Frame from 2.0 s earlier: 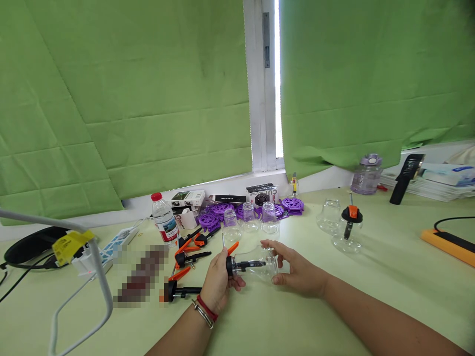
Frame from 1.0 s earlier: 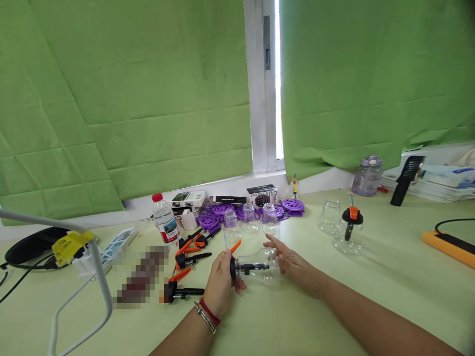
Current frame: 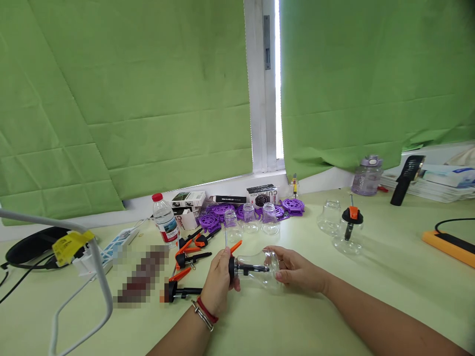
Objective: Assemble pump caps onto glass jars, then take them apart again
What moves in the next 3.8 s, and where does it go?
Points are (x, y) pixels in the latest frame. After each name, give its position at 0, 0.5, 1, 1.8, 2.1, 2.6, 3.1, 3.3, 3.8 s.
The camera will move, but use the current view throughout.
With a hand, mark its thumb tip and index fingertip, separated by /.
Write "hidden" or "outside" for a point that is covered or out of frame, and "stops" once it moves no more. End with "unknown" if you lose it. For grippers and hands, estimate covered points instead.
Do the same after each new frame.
clear glass jar: (262, 269) (263, 268) (263, 268) (274, 275) (290, 268) (293, 258) (298, 248) (301, 245) (313, 233)
black and orange pump cap: (233, 267) (234, 266) (235, 266) (266, 272) (284, 240) (293, 230) (300, 223) (305, 220) (320, 213)
left hand: (230, 247)/(237, 262) (231, 246)/(237, 262) (231, 247)/(238, 261) (270, 290)/(260, 258) (265, 286)/(257, 260) stops
right hand: (276, 275)/(263, 251) (275, 269)/(263, 249) (276, 269)/(264, 248) (274, 280)/(260, 244) (279, 258)/(279, 230) (282, 245)/(286, 225) (288, 236)/(293, 221) (292, 234)/(297, 215) (303, 225)/(319, 208)

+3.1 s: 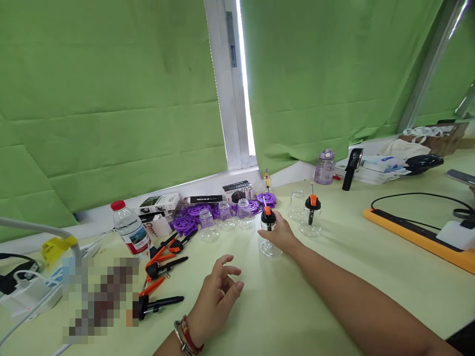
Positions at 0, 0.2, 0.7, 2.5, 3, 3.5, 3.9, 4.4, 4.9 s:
clear glass jar: (270, 239) (273, 236) (282, 224) (288, 221) stops
black and orange pump cap: (268, 217) (272, 213) (284, 205) stops
clear glass jar: (297, 206) (297, 206) (297, 206) hidden (265, 199) (245, 255) (248, 252) (246, 257) (242, 259)
black and orange pump cap: (154, 270) (154, 270) (154, 270) (154, 270) (154, 270) (151, 281) (155, 273) (156, 267) (179, 252)
left hand: (239, 280)/(233, 259) (239, 280)/(233, 260) (239, 280)/(233, 260) (226, 275)/(226, 260) (196, 269)/(195, 265) (164, 263)/(160, 262) (154, 270)/(154, 266) (156, 269)/(156, 265) (175, 256)/(173, 245)
right hand: (261, 230)/(265, 215) (264, 227)/(268, 208) (274, 217)/(287, 200) unknown

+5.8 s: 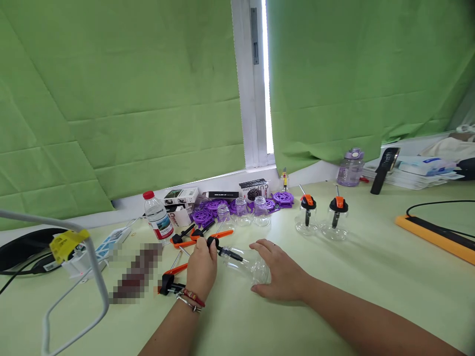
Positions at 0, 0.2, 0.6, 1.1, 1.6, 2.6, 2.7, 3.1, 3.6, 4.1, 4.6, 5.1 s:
clear glass jar: (251, 266) (251, 265) (254, 258) (257, 259) (252, 259) (262, 266) (264, 265) (251, 250) (253, 252) (259, 258) (251, 253) (252, 255)
black and orange pump cap: (212, 244) (217, 246) (222, 244) (227, 250) (226, 258) (229, 257) (230, 257) (224, 254) (224, 254) (226, 255) (222, 256) (222, 254)
left hand: (213, 242)/(211, 245) (219, 243)/(215, 241) (225, 244)/(219, 229) (223, 240)/(228, 242) (225, 240)/(227, 256) (236, 249)/(233, 259) (238, 250)/(233, 260) (224, 240)/(226, 253) (228, 243)/(226, 255) (234, 248)/(228, 258) (225, 242)/(226, 255) (227, 243)/(225, 254)
right hand: (257, 290)/(250, 247) (257, 288)/(251, 247) (260, 279)/(254, 240) (265, 273)/(253, 242) (268, 264)/(251, 250) (268, 237)/(257, 249) (270, 235)/(257, 251) (264, 266)/(258, 229) (266, 258)/(257, 233) (270, 236)/(262, 263) (265, 270)/(257, 233) (267, 267)/(258, 230)

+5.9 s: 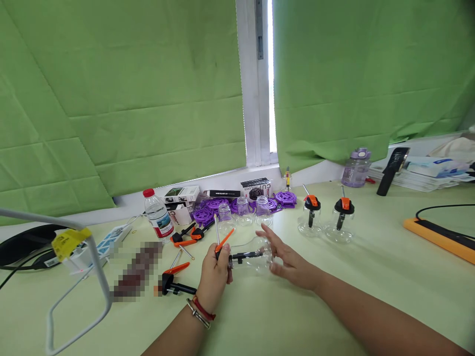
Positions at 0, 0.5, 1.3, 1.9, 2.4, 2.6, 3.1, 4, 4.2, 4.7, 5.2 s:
clear glass jar: (255, 255) (251, 255) (257, 258) (255, 259) (251, 258) (251, 258) (254, 264) (276, 236) (282, 229) (290, 220) (292, 216)
black and orange pump cap: (223, 256) (221, 257) (225, 256) (224, 256) (223, 258) (223, 258) (224, 255) (276, 217) (284, 211) (292, 203) (295, 199)
black and orange pump cap: (167, 284) (167, 284) (167, 284) (167, 284) (167, 284) (167, 284) (167, 284) (167, 284) (167, 284) (165, 285) (192, 281)
left hand: (228, 244)/(227, 256) (224, 241)/(225, 256) (229, 244)/(227, 259) (229, 244)/(227, 258) (225, 242)/(227, 257) (225, 243)/(227, 257) (231, 246)/(226, 258) (237, 259)/(231, 245) (230, 257)/(226, 246) (186, 262)/(186, 260) (195, 264)/(198, 263)
right hand: (268, 264)/(263, 227) (267, 274)/(258, 237) (269, 248)/(257, 247) (268, 247)/(259, 234) (264, 266)/(256, 236) (265, 262)/(256, 235) (263, 277)/(256, 245) (277, 246)/(279, 231) (282, 238)/(288, 221) (290, 227)/(298, 212) (296, 226)/(304, 209)

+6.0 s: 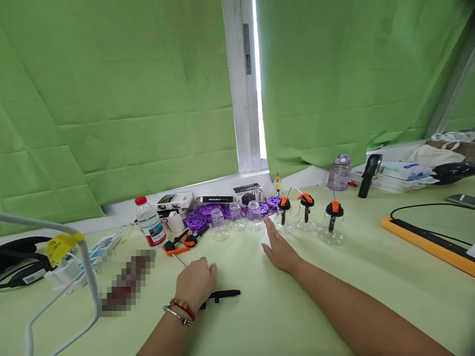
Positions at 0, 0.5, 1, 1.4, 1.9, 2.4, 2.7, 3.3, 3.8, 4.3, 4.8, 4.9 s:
clear glass jar: (255, 217) (255, 217) (255, 219) (255, 235) (254, 237) (251, 234) (252, 240) (246, 248) (245, 249) (246, 251) (244, 257) (245, 257)
black and orange pump cap: (203, 299) (208, 296) (209, 279) (210, 266) (203, 251) (199, 248) (202, 247) (213, 250) (217, 254) stops
right hand: (266, 242)/(266, 216) (252, 233)/(263, 212) (252, 229)/(263, 214) (254, 247)/(260, 224) (257, 251)/(259, 226) (260, 241)/(259, 224) (262, 237)/(258, 227) (256, 247)/(251, 234) (255, 250)/(249, 236) (255, 255)/(249, 237) (253, 271)/(246, 240) (253, 272)/(246, 241)

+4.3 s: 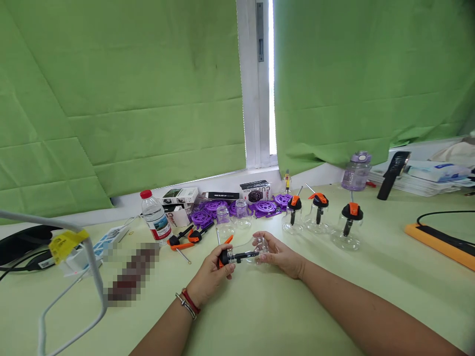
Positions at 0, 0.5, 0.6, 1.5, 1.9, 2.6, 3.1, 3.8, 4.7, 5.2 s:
clear glass jar: (252, 253) (250, 258) (251, 259) (245, 263) (249, 263) (252, 264) (251, 258) stops
left hand: (237, 265)/(235, 248) (232, 262)/(232, 248) (228, 256)/(229, 245) (217, 242)/(224, 260) (221, 244)/(224, 258) (227, 248)/(225, 259) (227, 249)/(225, 258) (227, 248)/(225, 257) stops
right hand: (262, 258)/(255, 237) (259, 274)/(253, 240) (258, 274)/(252, 241) (254, 281)/(249, 248) (257, 283)/(251, 243) (258, 247)/(252, 248) (264, 239)/(254, 234) (260, 243)/(256, 254) (259, 254)/(252, 237) (261, 241)/(260, 257)

